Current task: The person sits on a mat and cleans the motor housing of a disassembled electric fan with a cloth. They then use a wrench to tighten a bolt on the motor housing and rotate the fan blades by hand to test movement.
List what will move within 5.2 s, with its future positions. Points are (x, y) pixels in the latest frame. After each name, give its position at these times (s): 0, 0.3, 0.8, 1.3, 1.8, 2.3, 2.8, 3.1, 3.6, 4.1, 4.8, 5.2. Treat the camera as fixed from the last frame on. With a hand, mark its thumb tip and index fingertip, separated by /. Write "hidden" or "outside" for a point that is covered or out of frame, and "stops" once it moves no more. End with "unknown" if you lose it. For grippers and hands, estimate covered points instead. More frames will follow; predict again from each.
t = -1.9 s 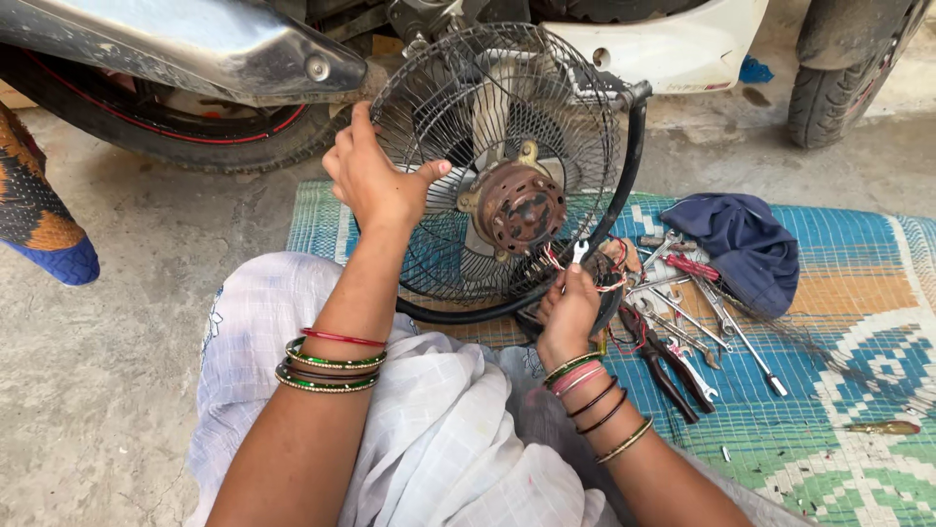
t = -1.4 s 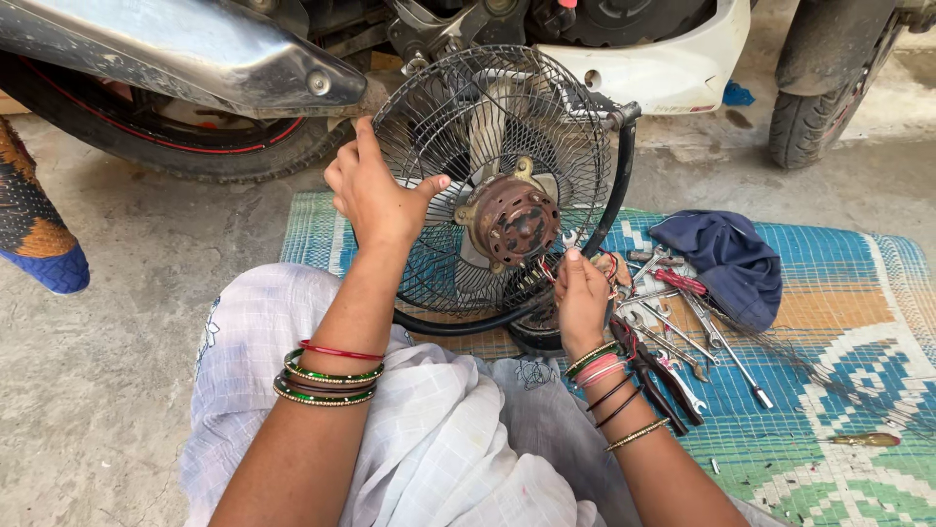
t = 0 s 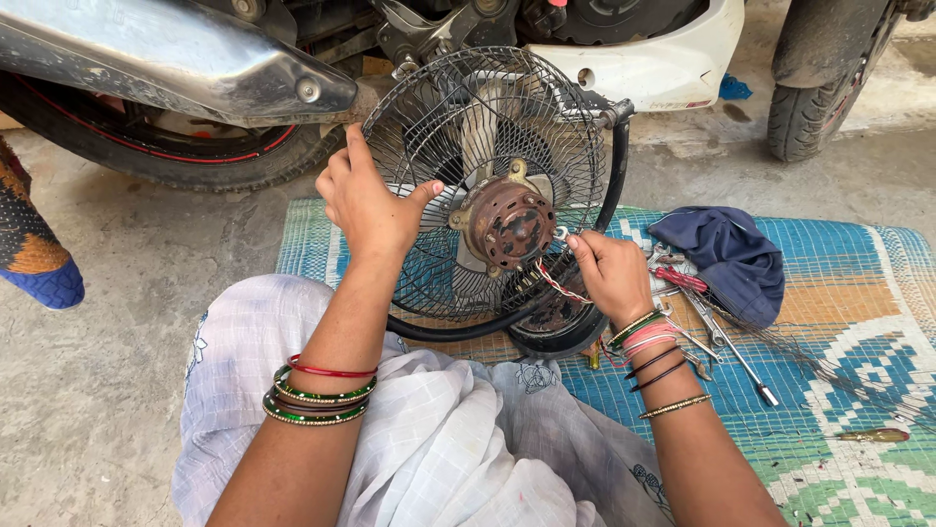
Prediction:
small silver open-end wrench: (572, 240) (572, 240) (572, 240) (564, 237) (567, 238) (572, 238) (569, 234) (567, 238) (566, 245) (558, 246) (549, 264) (531, 282)
right hand: (571, 238)/(588, 257) (570, 238)/(588, 255) (570, 236)/(591, 253) (565, 236)/(572, 262) (568, 236)/(578, 264) (572, 233)/(589, 257) (570, 231)/(579, 254) (570, 234)/(573, 261) (574, 241)/(566, 271) (568, 238)/(550, 276) (556, 257)/(541, 287) (532, 288)/(519, 316)

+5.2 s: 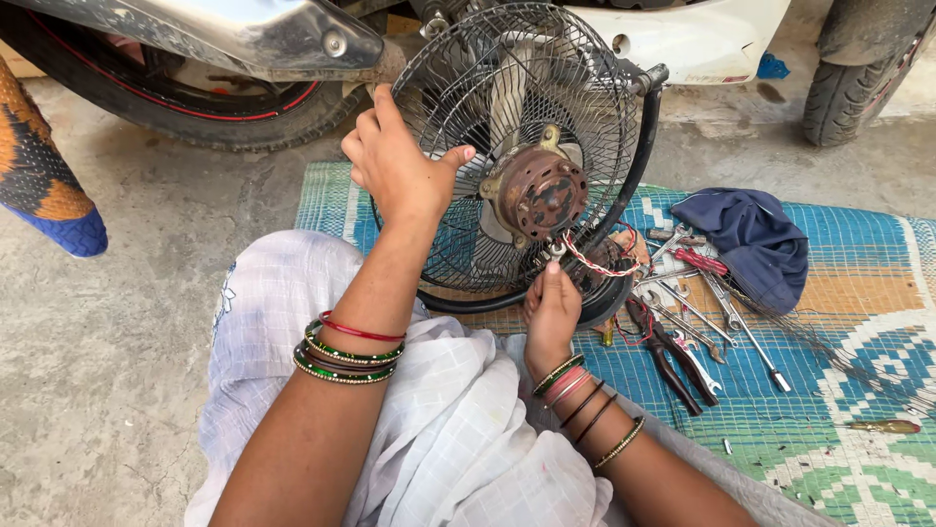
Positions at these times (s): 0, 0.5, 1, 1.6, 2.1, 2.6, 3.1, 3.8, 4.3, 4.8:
left hand: (470, 158)/(379, 86) (472, 159)/(381, 84) (474, 158)/(383, 84) (473, 157)/(382, 87) (489, 158)/(404, 83) (488, 159)/(401, 82) (481, 156)/(393, 81) stops
right hand: (556, 265)/(541, 294) (552, 257)/(553, 287) (559, 254)/(560, 287) (553, 255)/(548, 287) (555, 257)/(529, 285) (552, 253)/(528, 282) (547, 253)/(527, 287) (548, 263)/(532, 293) (557, 260)/(552, 292) (562, 253)/(565, 286)

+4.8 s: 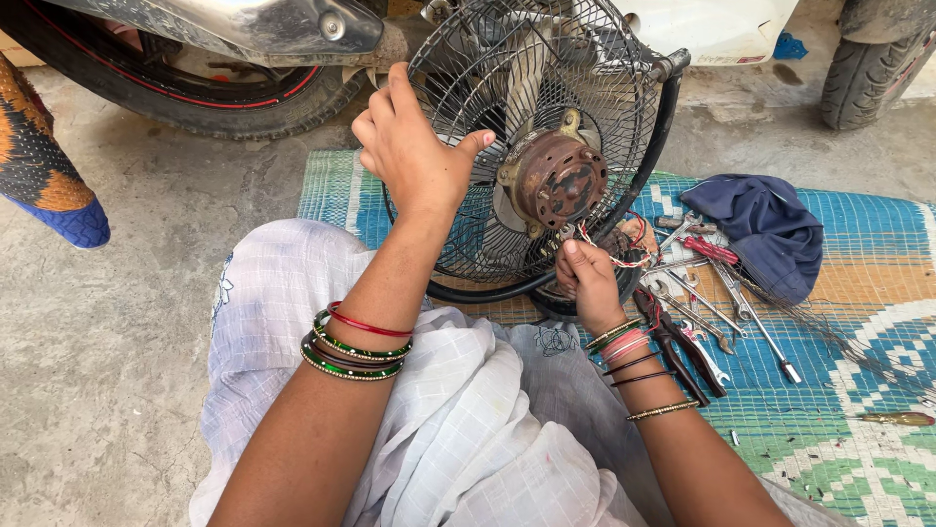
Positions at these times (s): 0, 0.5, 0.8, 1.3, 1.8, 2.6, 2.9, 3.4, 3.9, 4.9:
small silver open-end wrench: (567, 242) (563, 239) (560, 244) (553, 242) (535, 233) (564, 247) (564, 243) (563, 241) (549, 242) (529, 240)
right hand: (571, 241)/(574, 274) (568, 239)/(564, 275) (567, 244)/(556, 281) (559, 241)/(532, 272) (543, 237)/(523, 281) (567, 252)/(561, 283) (567, 247)/(567, 281) (569, 241)/(561, 276) (556, 244)/(531, 276) (534, 235)/(523, 276)

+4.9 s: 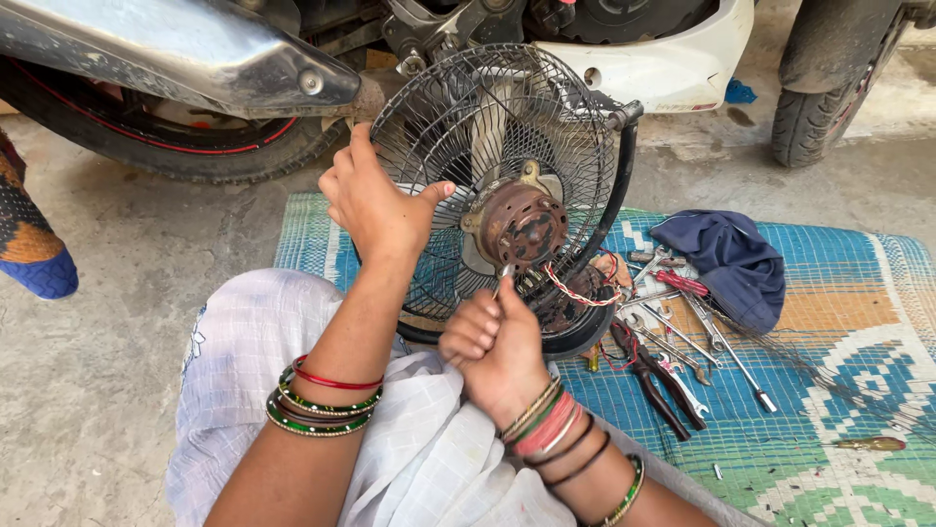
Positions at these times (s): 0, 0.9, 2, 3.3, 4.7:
small silver open-end wrench: (503, 281) (533, 282) (528, 288) (544, 283) (528, 281)
right hand: (509, 275)/(498, 318) (537, 285)/(538, 318) (536, 289)/(517, 327) (547, 286)/(541, 320) (539, 282)/(509, 316)

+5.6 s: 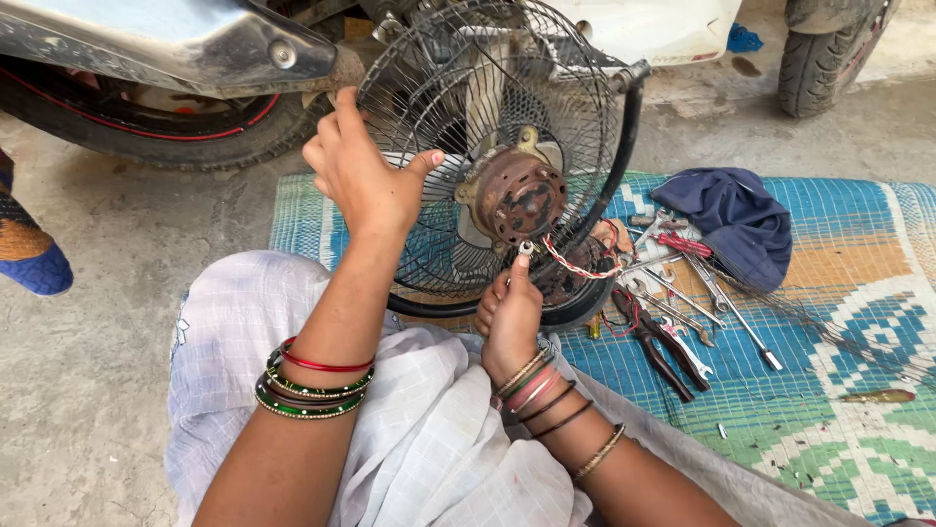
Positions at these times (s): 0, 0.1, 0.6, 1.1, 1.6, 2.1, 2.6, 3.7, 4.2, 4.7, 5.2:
small silver open-end wrench: (521, 259) (516, 255) (477, 254) (524, 254) (525, 252) (533, 251) (536, 248) (523, 251) (527, 255) (482, 254) (534, 250)
right hand: (528, 256)/(505, 295) (525, 249)/(508, 291) (484, 253)/(478, 304) (528, 255)/(514, 293) (531, 253)/(527, 290) (535, 252)/(543, 285) (539, 248)/(556, 279) (535, 248)/(510, 286) (530, 250)/(516, 289) (490, 251)/(482, 300) (539, 250)/(537, 288)

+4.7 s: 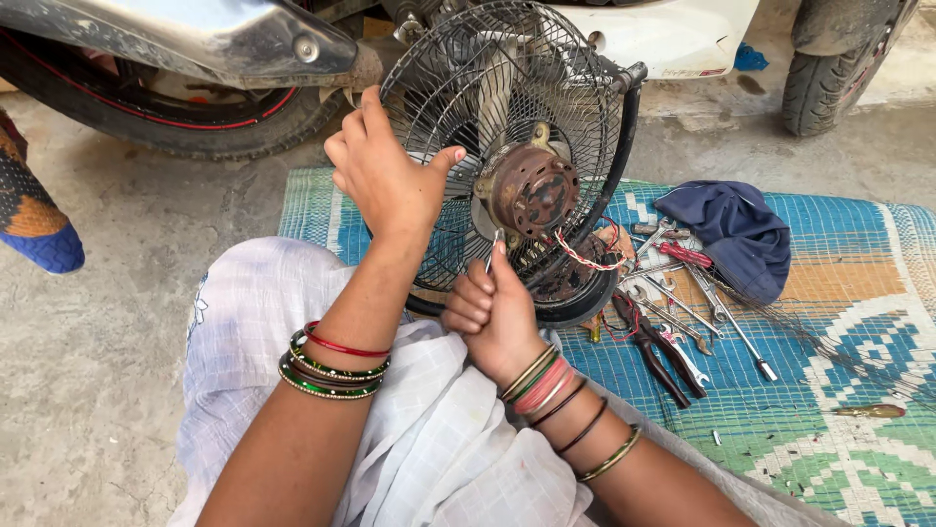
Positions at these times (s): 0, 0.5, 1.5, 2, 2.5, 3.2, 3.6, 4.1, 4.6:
small silver open-end wrench: (494, 249) (544, 248) (537, 251) (533, 251) (490, 233) (625, 187) (622, 194) (590, 178) (598, 182)
right hand: (502, 246)/(493, 294) (549, 248)/(544, 285) (546, 248)/(532, 287) (543, 248)/(514, 285) (501, 238)/(486, 294) (600, 203)/(593, 214) (582, 205)/(592, 209) (598, 192)/(602, 172) (605, 194)/(608, 181)

